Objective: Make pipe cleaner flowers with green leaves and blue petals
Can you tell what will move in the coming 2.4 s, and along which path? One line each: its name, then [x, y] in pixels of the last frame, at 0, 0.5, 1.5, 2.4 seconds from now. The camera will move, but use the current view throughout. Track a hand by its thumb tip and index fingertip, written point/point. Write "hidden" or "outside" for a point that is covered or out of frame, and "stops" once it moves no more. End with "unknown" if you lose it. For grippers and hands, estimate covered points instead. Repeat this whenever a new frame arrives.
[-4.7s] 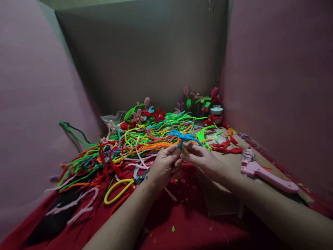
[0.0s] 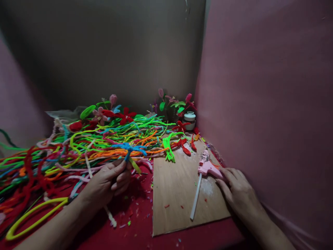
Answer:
blue pipe cleaner flower: [129, 150] [126, 154] [133, 162] [133, 161]
pink hot glue gun: [210, 169] [212, 178] stops
left hand: [128, 165]/[126, 176] [126, 167]/[127, 173] [129, 173]/[132, 181] [130, 180]/[127, 190]
right hand: [218, 179]/[218, 170] [211, 229]/[202, 218] [137, 171]/[136, 172] [131, 171]/[130, 182]

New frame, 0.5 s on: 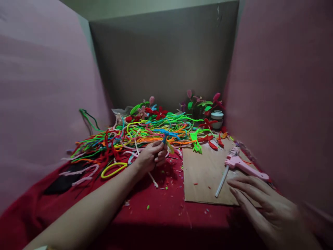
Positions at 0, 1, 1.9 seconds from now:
blue pipe cleaner flower: [166, 135] [171, 140] [173, 138]
left hand: [166, 144]/[166, 148] [169, 147]/[170, 155] [170, 152]/[169, 157]
right hand: [237, 194]/[229, 187] [174, 147]/[173, 149] [171, 145]/[170, 153]

